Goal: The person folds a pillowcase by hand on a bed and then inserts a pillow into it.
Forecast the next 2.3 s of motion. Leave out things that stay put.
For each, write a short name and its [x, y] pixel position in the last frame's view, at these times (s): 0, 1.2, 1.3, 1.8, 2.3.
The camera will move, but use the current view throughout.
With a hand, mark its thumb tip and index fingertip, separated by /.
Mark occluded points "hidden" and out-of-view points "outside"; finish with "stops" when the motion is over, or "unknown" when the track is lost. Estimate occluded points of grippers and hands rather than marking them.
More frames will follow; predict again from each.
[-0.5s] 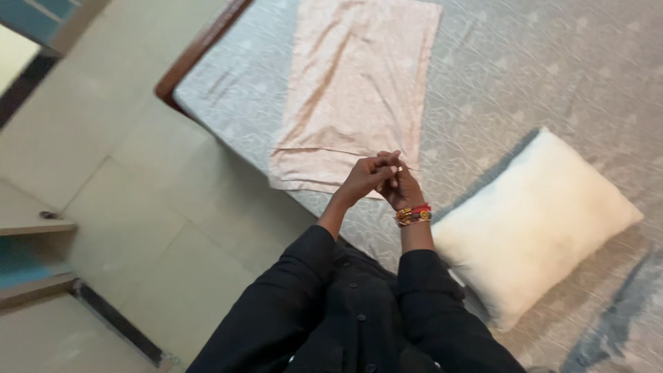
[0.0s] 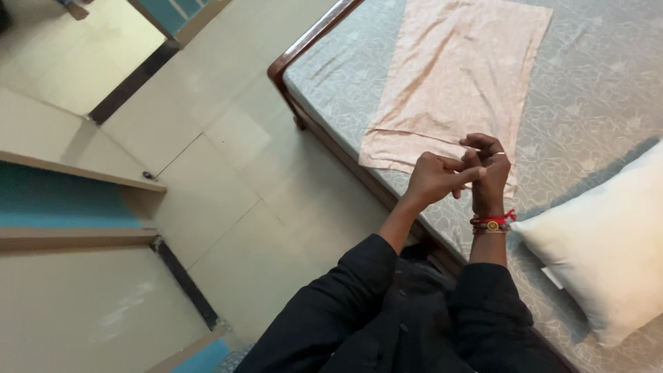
white pillow: [616, 247] [616, 247] [616, 247] [616, 247] [661, 258]
left hand: [479, 172]/[468, 180] [543, 176]/[541, 171] [556, 183]/[555, 178] [595, 245]/[595, 243] [579, 247]/[557, 218]
right hand: [469, 147]/[472, 138] [581, 183]/[589, 161] [599, 186]/[607, 167] outside [649, 300]/[653, 310]

